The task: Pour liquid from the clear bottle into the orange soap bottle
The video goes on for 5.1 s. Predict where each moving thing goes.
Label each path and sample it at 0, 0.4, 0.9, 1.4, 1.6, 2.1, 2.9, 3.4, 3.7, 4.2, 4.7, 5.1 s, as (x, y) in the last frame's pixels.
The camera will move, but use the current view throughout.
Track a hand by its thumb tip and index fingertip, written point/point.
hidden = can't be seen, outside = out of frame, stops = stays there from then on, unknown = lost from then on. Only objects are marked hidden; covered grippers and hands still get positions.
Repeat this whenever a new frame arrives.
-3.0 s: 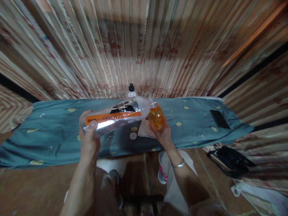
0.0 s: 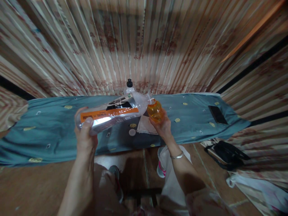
left hand: (93, 118)/(88, 110) (92, 118)/(86, 111) (91, 119)/(87, 111) (92, 119)/(86, 111) (92, 119)/(85, 110) (93, 119)/(87, 110) (97, 117)/(92, 109) (98, 117)/(92, 108) (99, 117)/(93, 110) (98, 117)/(91, 108) stops

